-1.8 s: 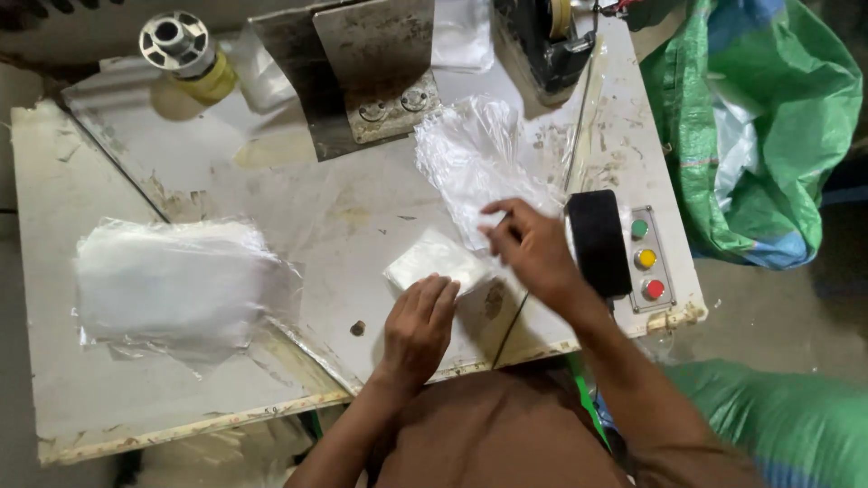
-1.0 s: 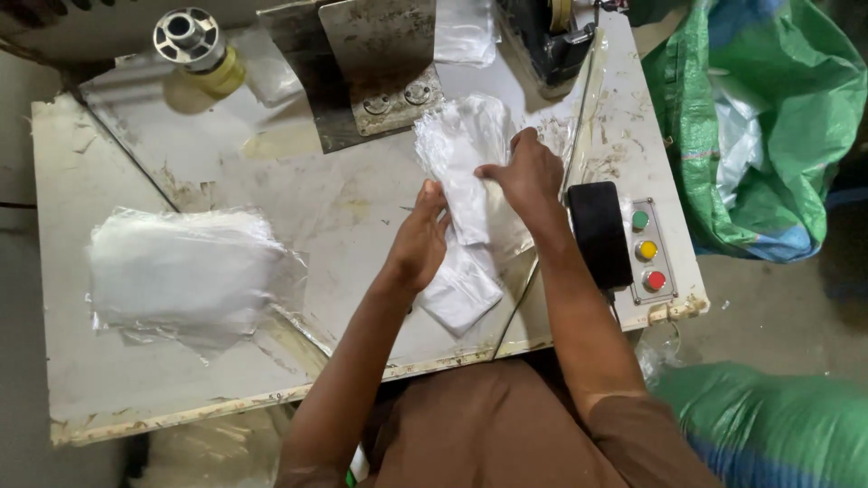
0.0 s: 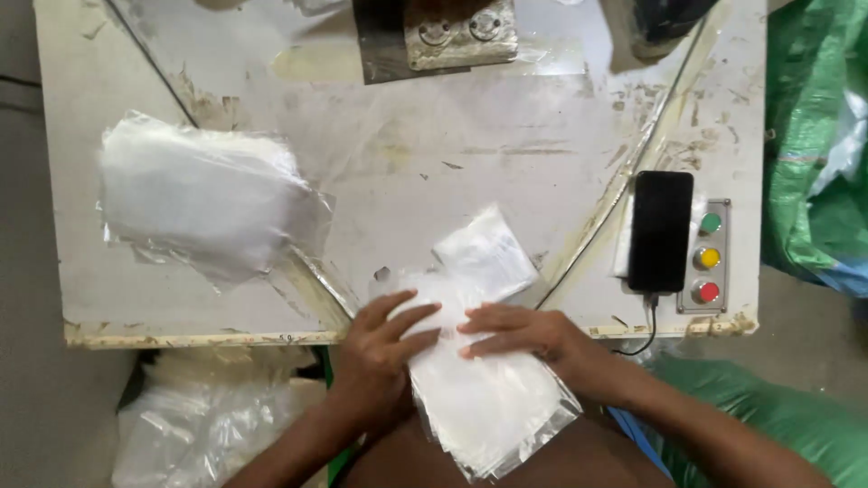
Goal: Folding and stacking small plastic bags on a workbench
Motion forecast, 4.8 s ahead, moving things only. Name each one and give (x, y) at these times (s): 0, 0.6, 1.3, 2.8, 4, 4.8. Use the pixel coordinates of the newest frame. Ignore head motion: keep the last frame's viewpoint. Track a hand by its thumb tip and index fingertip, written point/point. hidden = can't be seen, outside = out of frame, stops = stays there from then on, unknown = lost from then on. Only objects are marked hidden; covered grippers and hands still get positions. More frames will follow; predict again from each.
bundle of small white plastic bags: (477, 373) (452, 367) (478, 231) (449, 249) (529, 298) (562, 233)
clear plastic wrapper bag: hidden hidden hidden (389, 243) (450, 302) (466, 268)
left hand: (416, 333)/(438, 333) (410, 369)/(446, 356) (427, 283)/(386, 232) (393, 268)/(402, 264) (405, 307)/(419, 311) (406, 285)/(418, 289)
right hand: (496, 377)/(468, 350) (473, 375)/(442, 354) (480, 259)/(482, 242) (461, 261)/(446, 237) (548, 282)/(528, 272) (554, 285)/(545, 234)

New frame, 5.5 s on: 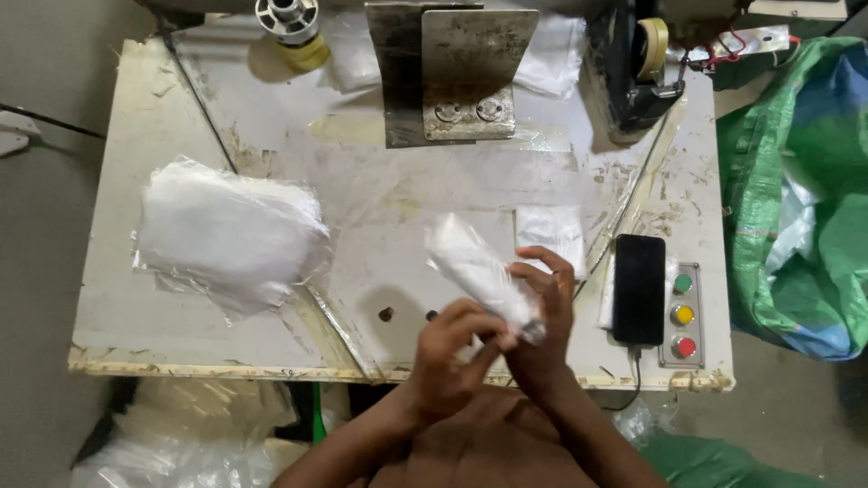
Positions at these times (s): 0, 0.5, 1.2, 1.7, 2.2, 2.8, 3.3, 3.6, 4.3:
bundle of small white plastic bags: (484, 275) (453, 270) (446, 288) (458, 293) (457, 318) (468, 351) (437, 250) (459, 294) (481, 293)
clear plastic wrapper bag: (481, 275) (453, 270) (461, 287) (460, 289) (458, 306) (468, 351) (437, 250) (459, 294) (481, 293)
left hand: (508, 335)/(505, 331) (511, 341)/(521, 331) (469, 303)/(444, 253) (455, 303)/(446, 256) (453, 315)/(448, 281) (462, 325)/(464, 294) (425, 291)/(449, 277) (449, 325)/(469, 313) (488, 325)/(498, 318)
right hand: (501, 303)/(511, 281) (491, 330)/(481, 319) (505, 267)/(507, 237) (456, 309)/(463, 258) (469, 307)/(465, 277) (472, 323)/(472, 318) (665, 94)/(682, 77) (666, 67)/(645, 93) (515, 278)/(515, 268)

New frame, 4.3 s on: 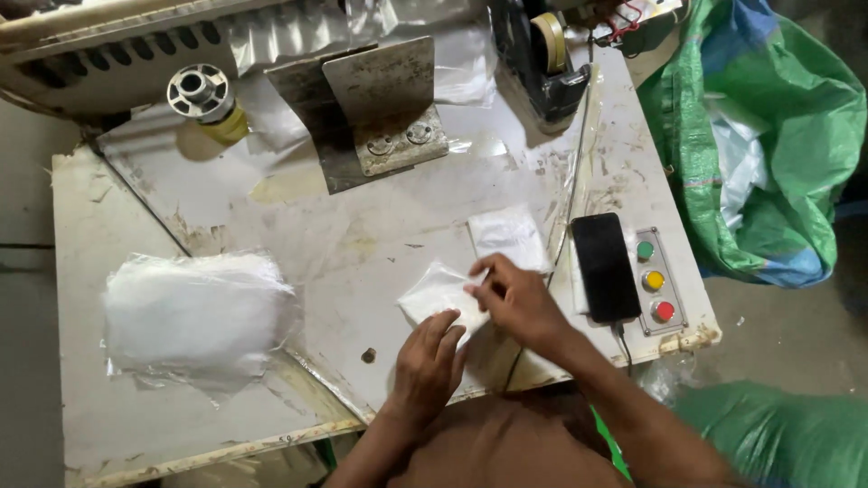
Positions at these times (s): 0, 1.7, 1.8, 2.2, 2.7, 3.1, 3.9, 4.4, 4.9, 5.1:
bundle of small white plastic bags: (464, 68) (464, 68) (464, 68) (464, 68) (447, 69) (491, 56) (498, 307) (382, 358) (343, 372) (311, 357)
bundle of small white plastic bags: hidden hidden hidden hidden hidden hidden (494, 187) (463, 304) (474, 309) (469, 291)
right hand: (473, 281)/(473, 270) (704, 158)/(717, 134) (664, 144)/(670, 122) (460, 96)/(485, 92) (454, 47)/(442, 53) (474, 76)/(480, 73) (605, 285)/(591, 237) (432, 329)/(422, 289) (446, 309)/(453, 309) (465, 280)/(473, 280)

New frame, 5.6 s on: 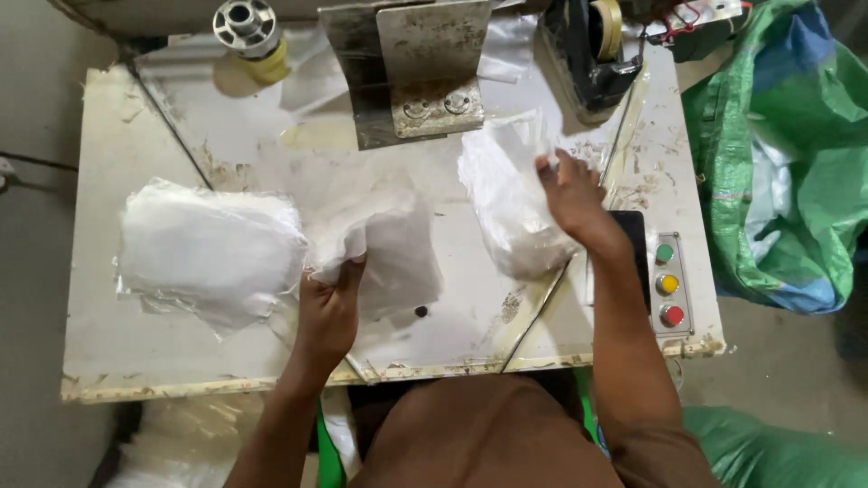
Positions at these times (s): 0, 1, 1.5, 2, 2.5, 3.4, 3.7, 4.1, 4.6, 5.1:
bundle of small white plastic bags: (369, 237) (468, 396) (453, 378) (443, 337) (412, 291) (387, 303) (415, 290) (397, 269) (422, 303) (416, 296)
clear plastic wrapper bag: hidden hidden hidden hidden hidden (351, 299) (372, 245) (399, 262) (429, 301) (426, 287)
left hand: (363, 255)/(380, 260) (431, 390)/(446, 386) (415, 375)/(444, 377) (431, 325)/(417, 310) (402, 291)/(380, 256) (358, 304)/(374, 304) (396, 293)/(379, 254) (428, 286)/(438, 271) (429, 314)/(407, 269) (432, 316)/(412, 271)
right hand: (532, 160)/(560, 161) (492, 398)/(470, 385) (478, 386)/(446, 363) (457, 338)/(453, 325) (435, 307)/(438, 272) (405, 308)/(393, 281) (444, 276)/(440, 263) (440, 273)/(429, 266) (436, 285)/(433, 297) (420, 334)/(413, 281)

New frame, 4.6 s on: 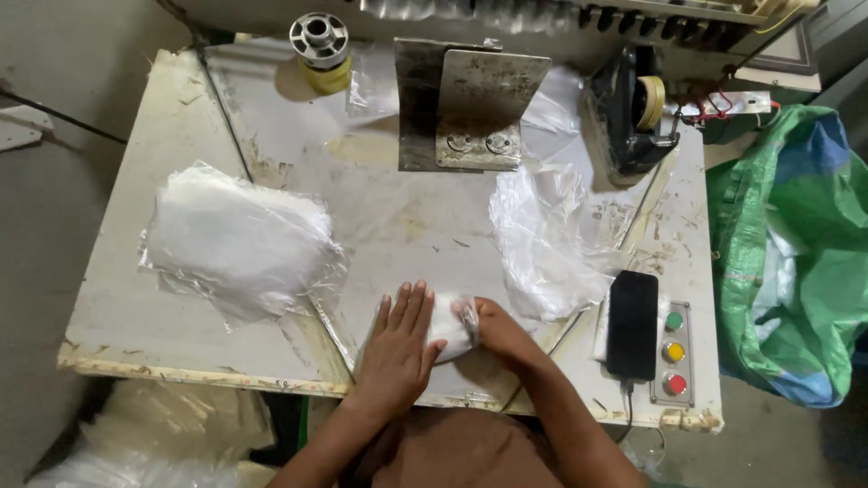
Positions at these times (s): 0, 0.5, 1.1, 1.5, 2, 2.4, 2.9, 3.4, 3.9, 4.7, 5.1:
bundle of small white plastic bags: (441, 325) (434, 316) (441, 329) (455, 373) (462, 375) (473, 339) (479, 321) (519, 323) (566, 359) (501, 333) (501, 333)
bundle of small white plastic bags: (549, 241) (549, 241) (549, 241) (549, 241) (549, 241) (549, 241) (549, 241) (549, 241) (549, 241) (547, 236) (501, 272)
clear plastic wrapper bag: (443, 325) (443, 307) (443, 312) (455, 373) (462, 375) (473, 339) (479, 321) (519, 323) (566, 359) (501, 333) (501, 333)
left hand: (443, 338)/(429, 290) (442, 341)/(431, 293) (437, 337)/(417, 289) (442, 346)/(437, 339) (447, 347)/(438, 348) (438, 320)/(441, 318) (447, 342)/(465, 327) (491, 353)/(502, 342) (526, 359)/(535, 351) (498, 237)/(495, 236) (458, 330)/(447, 301)
right hand: (452, 311)/(446, 321) (429, 356)/(432, 303) (455, 325)/(455, 293) (459, 337)/(449, 329) (460, 344)/(454, 351) (492, 288)/(486, 265) (661, 112)/(654, 133) (576, 253)/(572, 243) (533, 358)/(568, 345) (560, 232)/(571, 231) (503, 354)/(495, 311)

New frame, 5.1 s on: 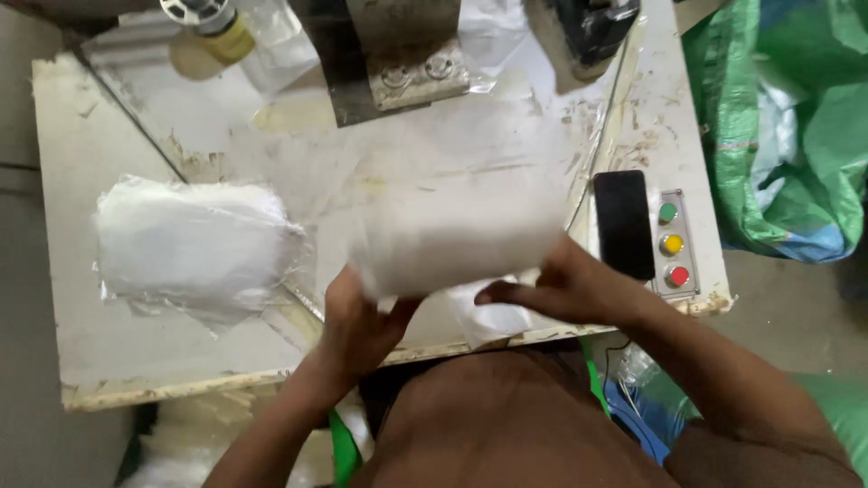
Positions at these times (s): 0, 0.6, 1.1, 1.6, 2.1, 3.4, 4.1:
bundle of small white plastic bags: (458, 217) (437, 348) (412, 342) (402, 295) (446, 258) (392, 211) (415, 269)
clear plastic wrapper bag: hidden hidden hidden hidden (221, 262) (396, 209) (435, 264)
left hand: (431, 288)/(412, 261) (405, 388)/(426, 370) (419, 346)/(404, 335) (391, 299)/(369, 266) (282, 275)/(277, 272) (436, 288)/(445, 269) (435, 285)/(399, 238)
right hand: (481, 302)/(462, 260) (474, 354)/(448, 303) (455, 341)/(433, 329) (425, 325)/(434, 273) (452, 282)/(442, 256) (439, 251)/(436, 251) (461, 232)/(456, 206)

